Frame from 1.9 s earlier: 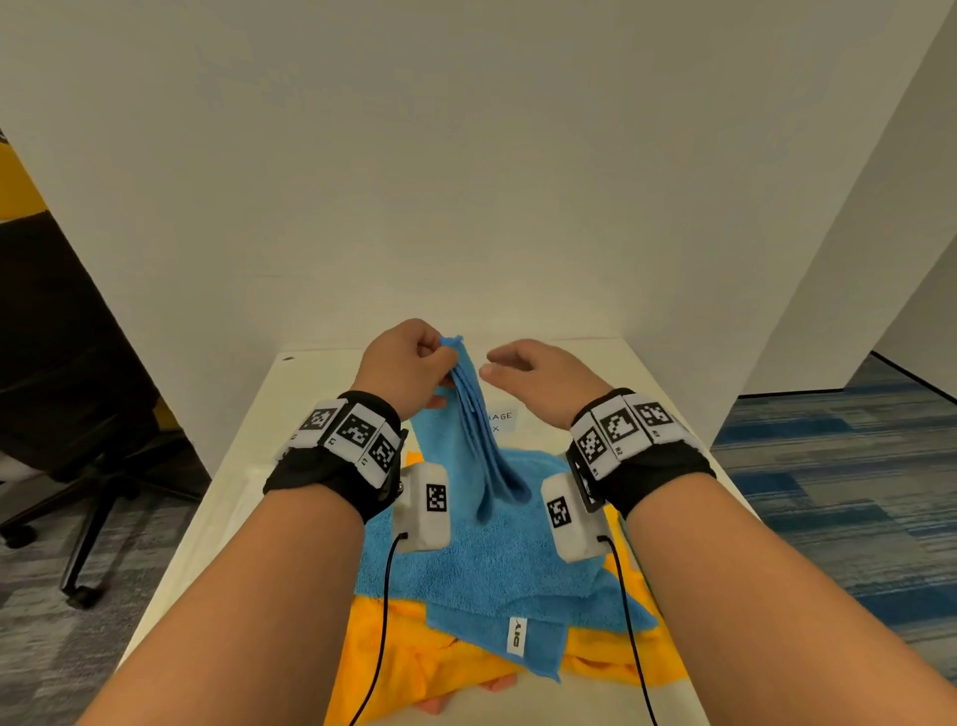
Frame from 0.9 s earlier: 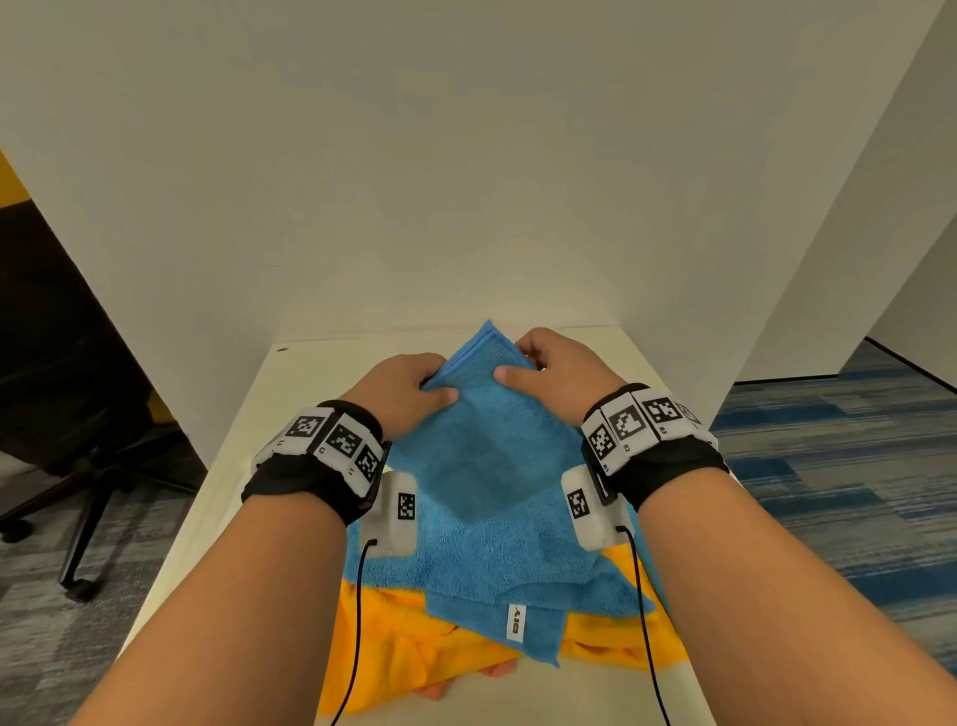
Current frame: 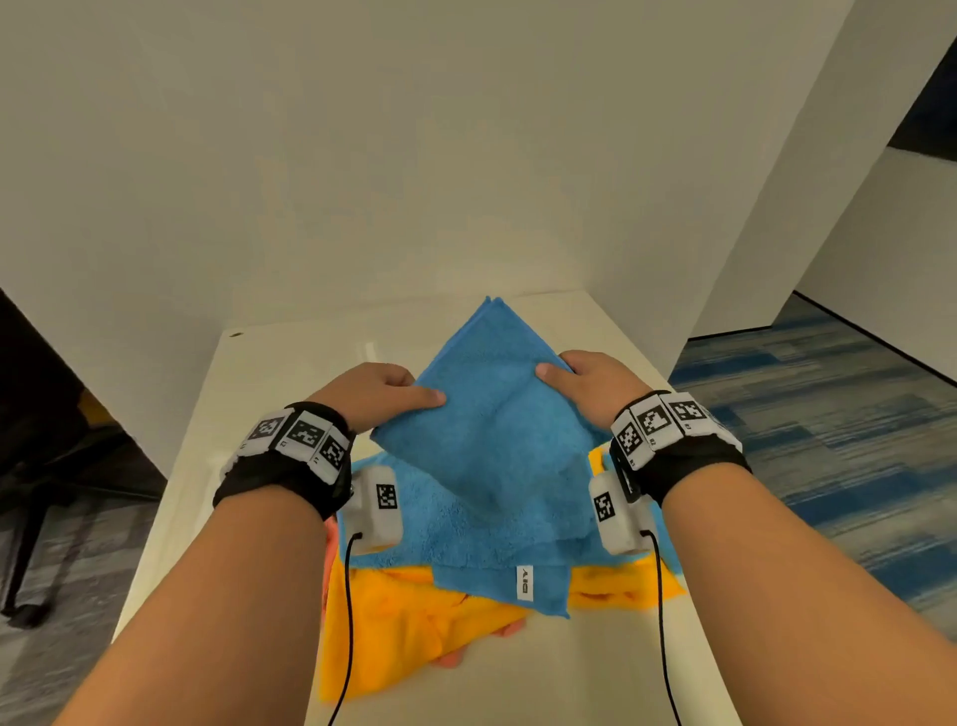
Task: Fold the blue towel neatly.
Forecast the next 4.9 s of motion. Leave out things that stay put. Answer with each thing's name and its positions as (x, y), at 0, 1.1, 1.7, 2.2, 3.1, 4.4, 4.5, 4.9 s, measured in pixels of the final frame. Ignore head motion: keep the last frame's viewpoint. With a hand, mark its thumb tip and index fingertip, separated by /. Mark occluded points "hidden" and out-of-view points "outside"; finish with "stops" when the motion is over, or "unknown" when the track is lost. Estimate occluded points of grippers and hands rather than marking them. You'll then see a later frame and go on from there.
blue microfiber towel: (490, 407) (581, 404) (763, 438) (752, 450) (755, 459) (772, 473) (776, 475) (782, 476)
left hand: (452, 395)/(419, 411) (463, 382)/(454, 363) (602, 430)/(602, 420) (635, 455)/(588, 440) (655, 508)/(634, 509) (665, 553)/(661, 553) (657, 557)/(660, 551) (691, 556)/(674, 553)
right hand: (537, 362)/(549, 390) (595, 383)/(599, 405) (715, 441)/(750, 462) (726, 470)/(747, 488) (731, 496)/(759, 504) (735, 503)/(759, 514) stops

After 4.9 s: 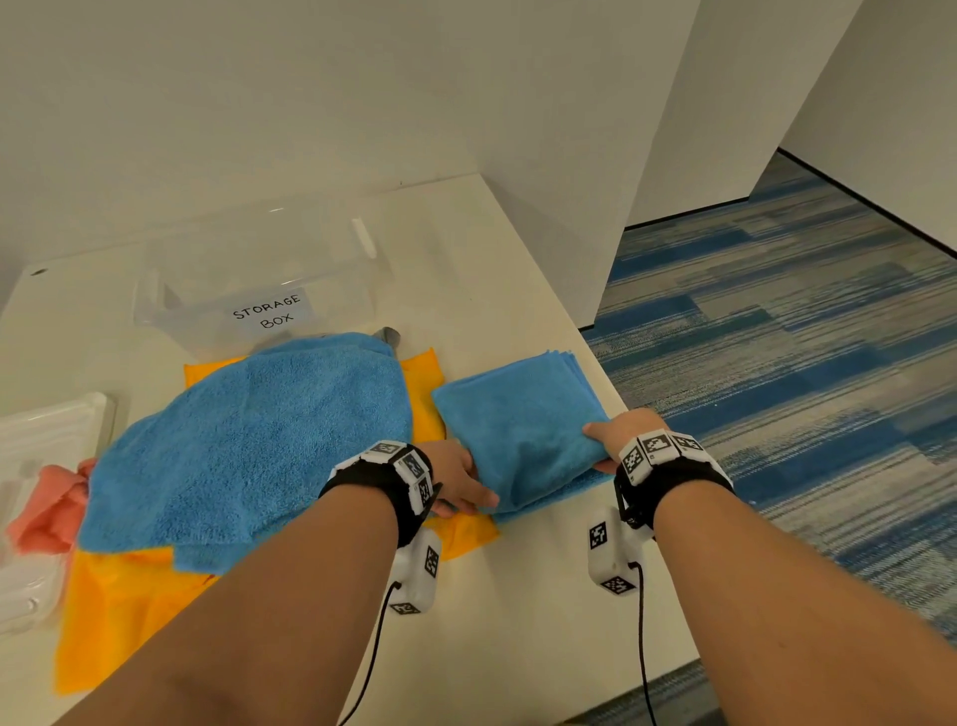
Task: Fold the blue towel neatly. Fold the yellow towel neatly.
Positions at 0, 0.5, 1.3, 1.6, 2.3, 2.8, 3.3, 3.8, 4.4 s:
blue microfiber towel with DIY tag: (254, 443) (254, 443) (254, 443) (254, 443) (254, 443) (254, 443) (254, 443) (254, 443) (290, 432)
left hand: (498, 500)/(482, 497) (487, 492)/(466, 488) (471, 438)/(457, 438) (474, 424)/(453, 431) (489, 447)/(478, 448) (495, 441)/(500, 390) (484, 457)/(449, 386) (409, 398)/(390, 339) (250, 454)/(242, 408)
right hand: (584, 430)/(603, 443) (587, 433)/(603, 451) (586, 414)/(605, 433) (566, 415)/(584, 434) (594, 421)/(602, 432) (533, 435)/(538, 389) (530, 435)/(575, 380) (457, 374)/(492, 343) (359, 420)/(392, 426)

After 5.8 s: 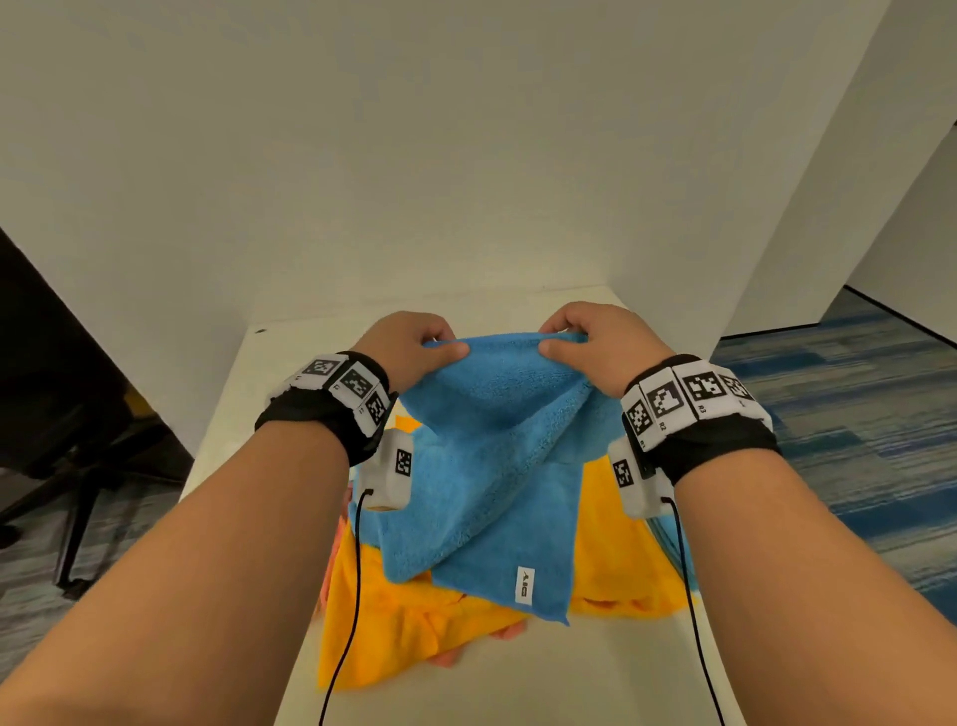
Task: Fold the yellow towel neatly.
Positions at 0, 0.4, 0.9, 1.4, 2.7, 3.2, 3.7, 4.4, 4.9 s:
blue microfiber towel with DIY tag: (486, 427) (498, 369) (532, 335) (550, 407) (553, 269) (536, 355) (553, 398) (555, 414) (557, 382)
left hand: (466, 343)/(447, 359) (410, 259)/(398, 273) (399, 185)/(386, 213) (521, 290)/(515, 305) (319, 50)/(326, 70) (355, 221)/(368, 248) (521, 289)/(527, 292) (504, 279)/(521, 267) (509, 328)/(510, 300)
right hand: (540, 340)/(539, 338) (625, 271)/(630, 287) (717, 220)/(719, 245) (596, 291)/(598, 280) (790, 138)/(781, 145) (709, 204)/(707, 210) (565, 276)/(564, 285) (540, 290)/(533, 289) (591, 229)/(571, 227)

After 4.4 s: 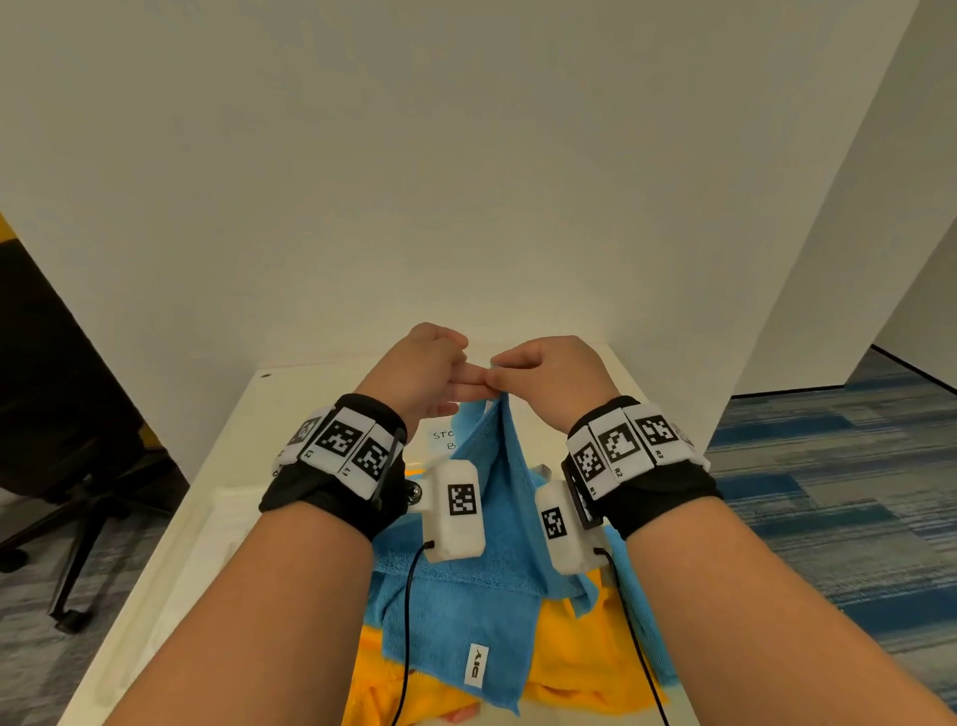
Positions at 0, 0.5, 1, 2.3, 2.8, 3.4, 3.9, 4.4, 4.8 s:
blue microfiber towel with DIY tag: (505, 486) (510, 454) (523, 439) (545, 436) (508, 398) (487, 451) (456, 447) (411, 411) (385, 410)
left hand: (452, 354)/(469, 343) (463, 399)/(468, 370) (477, 401)/(453, 387) (503, 358)/(443, 410) (427, 298)/(427, 297) (491, 352)/(493, 322) (445, 327)/(455, 334) (388, 282)/(394, 294) (324, 266)/(335, 275)
right hand: (488, 365)/(486, 362) (533, 313)/(510, 311) (598, 286)/(575, 277) (617, 296)/(593, 288) (610, 278)/(597, 265) (508, 321)/(509, 292) (479, 362)/(489, 349) (483, 412)/(484, 401) (489, 457)/(497, 463)

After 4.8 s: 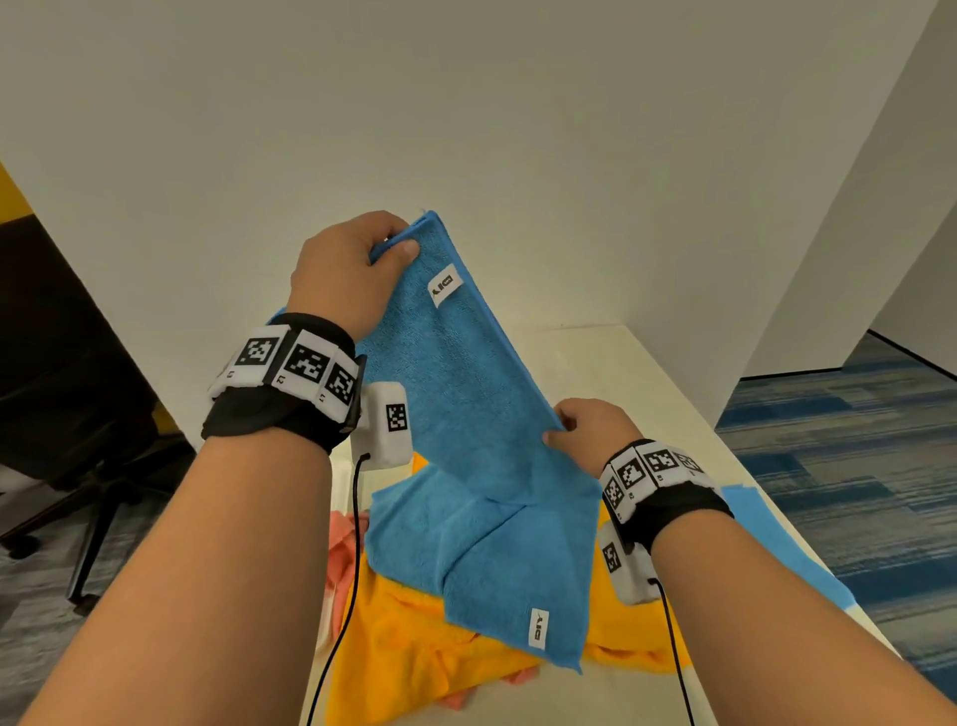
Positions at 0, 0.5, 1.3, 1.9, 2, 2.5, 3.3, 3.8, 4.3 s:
blue microfiber towel with DIY tag: (456, 382) (431, 374) (421, 367) (419, 375) (417, 376) (408, 369) (415, 336) (433, 337) (399, 397)
left hand: (408, 234)/(415, 244) (378, 225)/(387, 229) (392, 227)/(400, 231) (404, 239)/(414, 243) (404, 241)/(414, 245) (400, 233)/(408, 240) (380, 189)/(391, 194) (398, 188)/(406, 196) (293, 242)/(305, 252)
right hand: (549, 429)/(557, 435) (529, 464)/(544, 456) (499, 481)/(510, 461) (470, 472)/(477, 456) (465, 468)/(466, 449) (438, 467)/(421, 438) (457, 488)/(468, 452) (470, 464)/(483, 472) (526, 455)/(554, 473)

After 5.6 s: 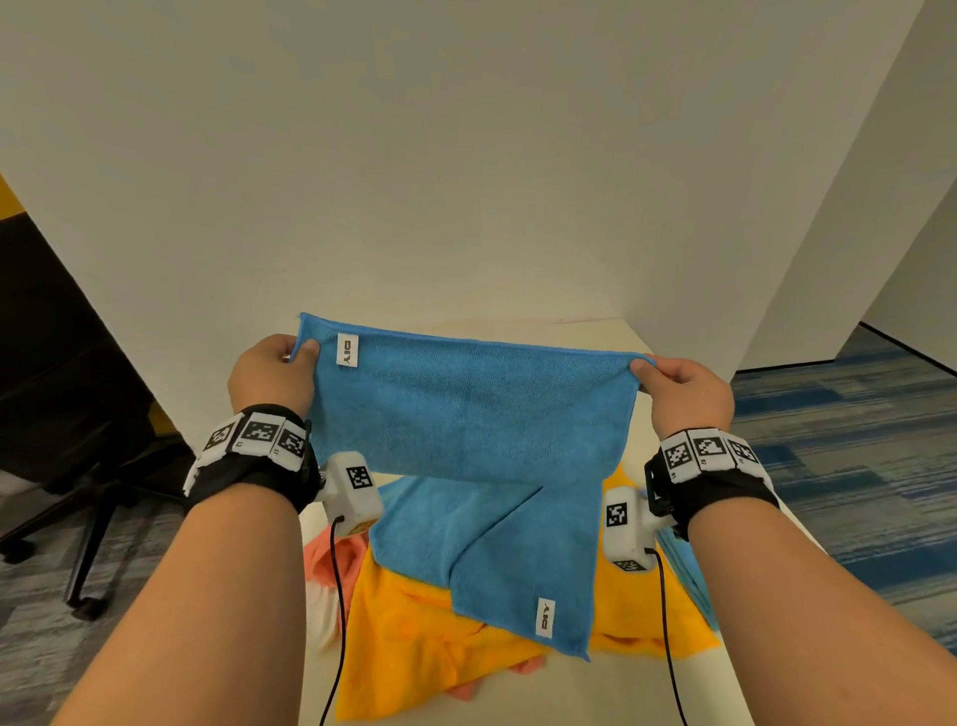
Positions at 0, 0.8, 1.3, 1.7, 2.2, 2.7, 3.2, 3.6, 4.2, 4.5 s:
blue microfiber towel with DIY tag: (471, 407) (572, 429) (570, 421) (569, 441) (597, 432) (602, 436) (596, 428) (580, 436) (529, 420) (554, 444)
left hand: (305, 337)/(311, 350) (464, 346)/(458, 354) (401, 328)/(397, 335) (426, 343)/(423, 352) (581, 366)/(577, 361) (607, 369)/(602, 358) (574, 378)/(582, 352) (571, 372)/(566, 380) (517, 351)/(518, 361) (552, 387)/(550, 391)
right hand: (640, 359)/(642, 356) (688, 341)/(679, 373) (747, 344)/(741, 356) (715, 352)/(714, 368) (623, 355)/(623, 362) (608, 346)/(604, 358) (601, 346)/(590, 350) (574, 396)/(577, 372) (602, 450)/(600, 413) (547, 431)/(544, 388)

